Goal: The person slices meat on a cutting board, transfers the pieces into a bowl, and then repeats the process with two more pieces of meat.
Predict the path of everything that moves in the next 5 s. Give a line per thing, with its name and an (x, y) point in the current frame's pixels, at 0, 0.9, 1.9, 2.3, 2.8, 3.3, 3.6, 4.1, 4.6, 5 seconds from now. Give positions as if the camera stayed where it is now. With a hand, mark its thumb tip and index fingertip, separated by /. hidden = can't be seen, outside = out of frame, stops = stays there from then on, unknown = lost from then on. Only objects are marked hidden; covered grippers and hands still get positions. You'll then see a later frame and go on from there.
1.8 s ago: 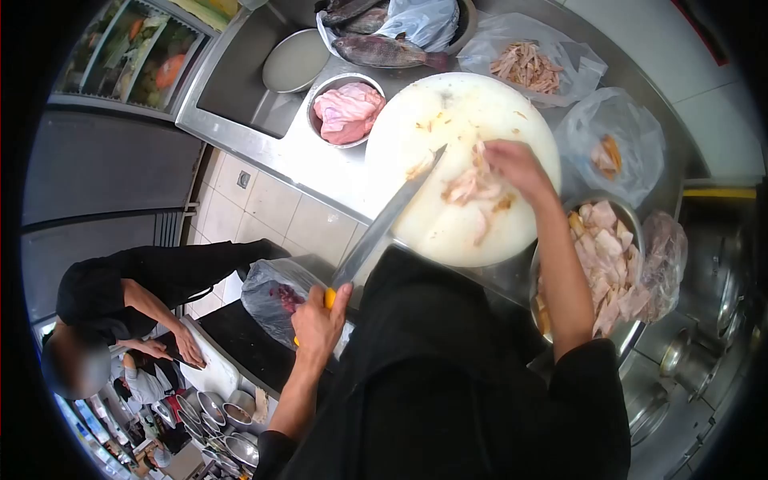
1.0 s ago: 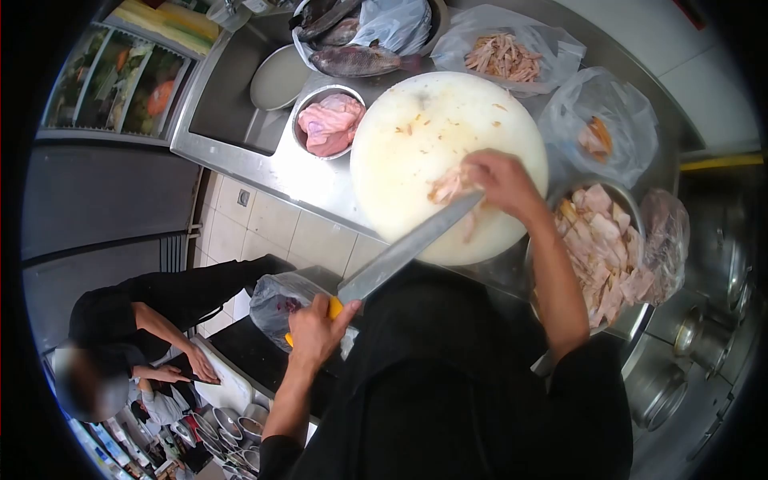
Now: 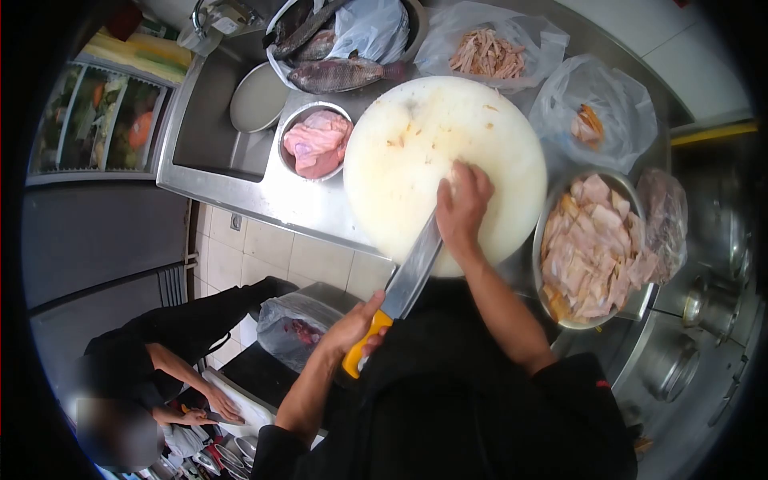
long knife with yellow handle: (408, 278) (432, 154) (403, 217) (409, 228) (408, 238) (375, 267) (402, 274) (397, 289) (409, 274) (403, 286)
bunch of cooked meat strips: (454, 186) (471, 37) (491, 39) hidden hidden hidden hidden hidden hidden hidden
small pale meat slice: hidden hidden hidden hidden (624, 207) (456, 213) (444, 223) (447, 221) (441, 213) (442, 214)
left hand: (381, 288)/(381, 331) (408, 164)/(418, 215) (375, 258)/(382, 303) (378, 262)/(373, 306) (377, 273)/(373, 310) (360, 309)/(352, 333) (374, 319)/(366, 343) (367, 343)/(354, 364) (383, 321)/(369, 345) (381, 332)/(368, 353)
right hand: (443, 185)/(455, 163) (476, 23)/(471, 21) (519, 52)/(510, 42) (621, 207)/(621, 194) (618, 210)/(624, 204) (468, 216)/(468, 201) (452, 218)/(454, 202) stops

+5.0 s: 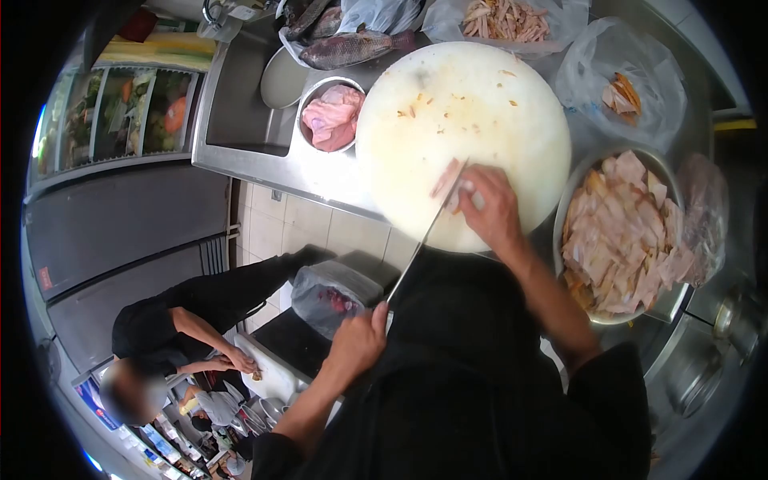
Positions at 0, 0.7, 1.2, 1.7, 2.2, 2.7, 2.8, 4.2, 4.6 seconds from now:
long knife with yellow handle: (413, 259) (423, 243) (416, 258) (412, 267) (412, 268) (417, 256) (412, 262) (392, 247) (385, 265)
small pale meat slice: (452, 186) (455, 181) (456, 177) (457, 177) (462, 176) (460, 176) (460, 175) (448, 170) (437, 176)
left hand: (384, 304)/(374, 324) (395, 285)/(385, 305) (387, 303)/(376, 323) (384, 310)/(372, 328) (380, 313)/(369, 331) (382, 300)/(370, 321) (377, 307)/(367, 325) (370, 290)/(352, 306) (361, 306)/(343, 320)
right hand: (468, 190)/(467, 174) (472, 188)/(470, 176) (473, 190)/(474, 180) (477, 190)/(476, 182) (480, 191)/(477, 185) (485, 191)/(476, 183) (486, 190)/(476, 183) (501, 156)/(478, 131) (470, 170)/(456, 178)

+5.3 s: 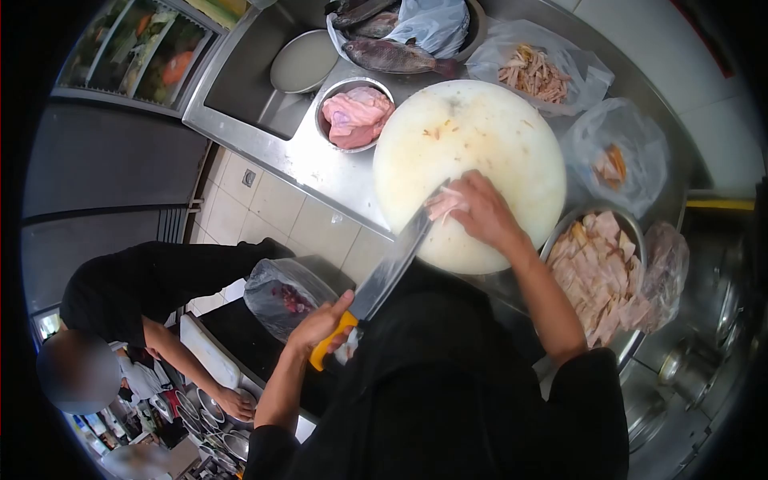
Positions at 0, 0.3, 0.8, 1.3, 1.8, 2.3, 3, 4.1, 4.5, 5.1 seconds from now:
long knife with yellow handle: (389, 270) (410, 256) (485, 163) (442, 205) (448, 207) (427, 216) (386, 248) (400, 266) (409, 255) (412, 265)
small pale meat slice: (445, 204) (460, 186) (535, 63) hidden hidden hidden hidden hidden hidden hidden
wide pale meat slice: hidden hidden hidden (609, 225) (610, 229) (623, 220) (470, 200) (444, 217) stops
left hand: (350, 290)/(345, 331) (373, 274)/(364, 318) (460, 168)/(443, 221) (409, 233)/(396, 282) (408, 237)/(393, 284) (389, 251)/(380, 296) (361, 288)/(350, 310) (370, 308)/(358, 328) (380, 295)/(366, 317) (382, 307)/(368, 330)
right hand: (457, 213)/(452, 187) (467, 200)/(471, 176) (551, 67)/(547, 51) (624, 222)/(628, 216) (608, 230)/(613, 228) (627, 214)/(631, 209) (485, 217)/(484, 193) (451, 222)/(452, 208) (456, 222)/(457, 210) (463, 226)/(463, 215)

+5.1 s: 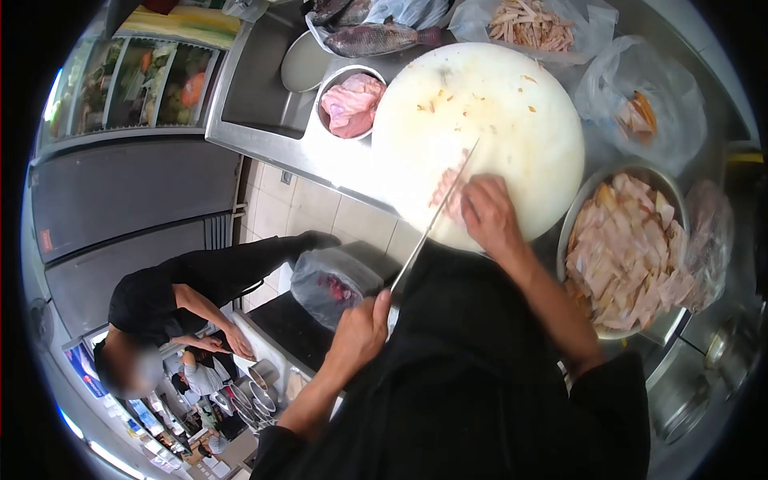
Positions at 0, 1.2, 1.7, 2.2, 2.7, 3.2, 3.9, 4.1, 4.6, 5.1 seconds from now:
long knife with yellow handle: (418, 247) (429, 262) (433, 268) (432, 273) (434, 272) (444, 262) (420, 231) (397, 231) (397, 255) (427, 216)
wide pale meat slice: (451, 194) (456, 191) (457, 192) (461, 190) (461, 189) (466, 191) (460, 188) (456, 188) (442, 182) (482, 116)
left hand: (386, 293)/(379, 316) (400, 312)/(390, 333) (402, 317)/(393, 338) (404, 322)/(395, 341) (404, 320)/(394, 341) (406, 319)/(396, 342) (391, 276)/(382, 300) (365, 273)/(368, 311) (363, 273)/(362, 312) (399, 224)/(391, 273)
right hand: (469, 201)/(466, 190) (480, 205)/(478, 199) (486, 210)/(483, 201) (491, 214)/(486, 204) (489, 213)/(487, 203) (493, 216)/(490, 206) (492, 180)/(492, 159) (483, 179)/(475, 155) (430, 176)/(453, 148) (473, 123)/(473, 105)

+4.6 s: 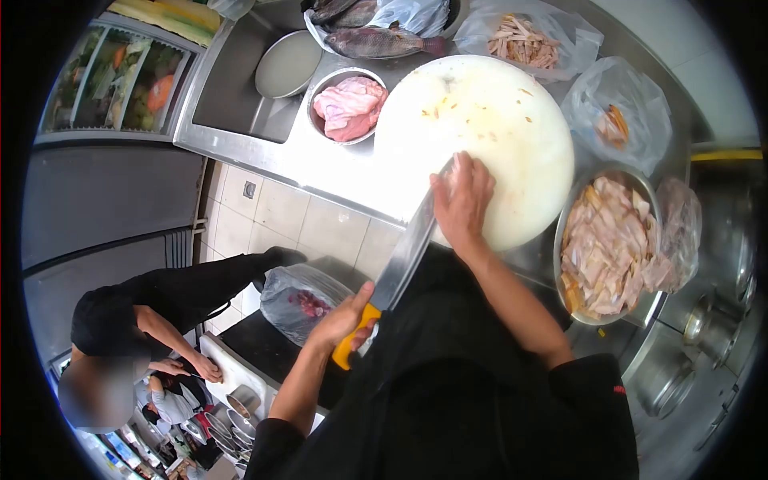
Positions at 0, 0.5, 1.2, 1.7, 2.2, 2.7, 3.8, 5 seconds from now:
long knife with yellow handle: (403, 260) (442, 218) (438, 175) (429, 185) (411, 217) (388, 232) (396, 234) (436, 220)
wide pale meat slice: (448, 186) (487, 124) (537, 34) hidden hidden hidden hidden hidden
pinkish-brown block of meat: hidden hidden hidden hidden hidden (659, 270) (479, 188) (455, 194)
left hand: (370, 281)/(368, 324) (415, 226)/(408, 278) (405, 207)/(414, 261) (392, 210)/(399, 264) (372, 245)/(378, 294) (352, 267)/(359, 306) (367, 281)/(371, 319) (413, 264)/(397, 287)
right hand: (435, 180)/(461, 153) (480, 130)/(481, 112) (565, 36)/(564, 35) (647, 214)/(642, 207) (668, 243)/(667, 233) (667, 264)/(672, 263) (509, 214)/(511, 188) (461, 202)/(468, 177)

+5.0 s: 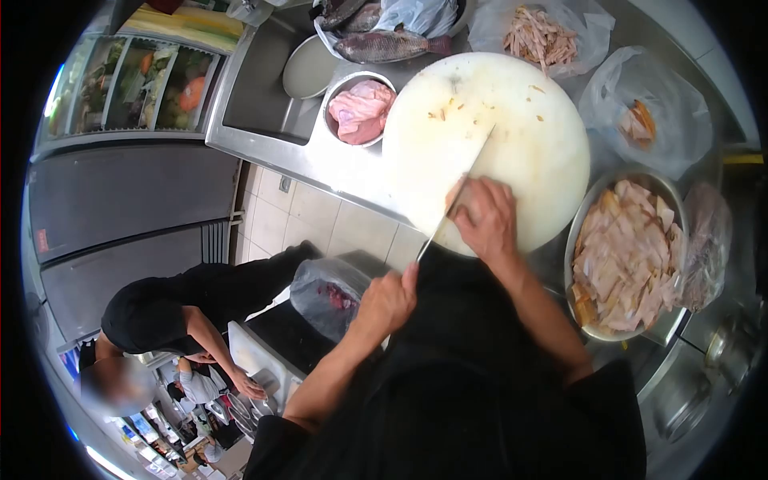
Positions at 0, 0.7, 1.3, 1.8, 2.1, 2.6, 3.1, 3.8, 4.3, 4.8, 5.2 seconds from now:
long knife with yellow handle: (440, 223) (425, 257) (443, 235) (448, 220) (446, 235) (453, 221) (431, 268) (450, 247) (456, 231) (440, 271) (461, 229)
left hand: (413, 266)/(400, 287) (394, 304)/(384, 325) (411, 282)/(399, 307) (417, 265)/(406, 291) (412, 284)/(401, 308) (426, 262)/(413, 291) (397, 319)/(386, 340) (421, 294)/(408, 318) (429, 270)/(418, 296) (411, 318)/(399, 339) (433, 268)/(422, 296)
right hand: (465, 206)/(473, 181) (470, 208)/(474, 186) (476, 209)/(479, 188) (478, 207)/(478, 191) (479, 209)/(481, 192) (479, 207)/(480, 193) (483, 208)/(484, 195) (487, 210)/(487, 197) (489, 211)/(489, 199) stops

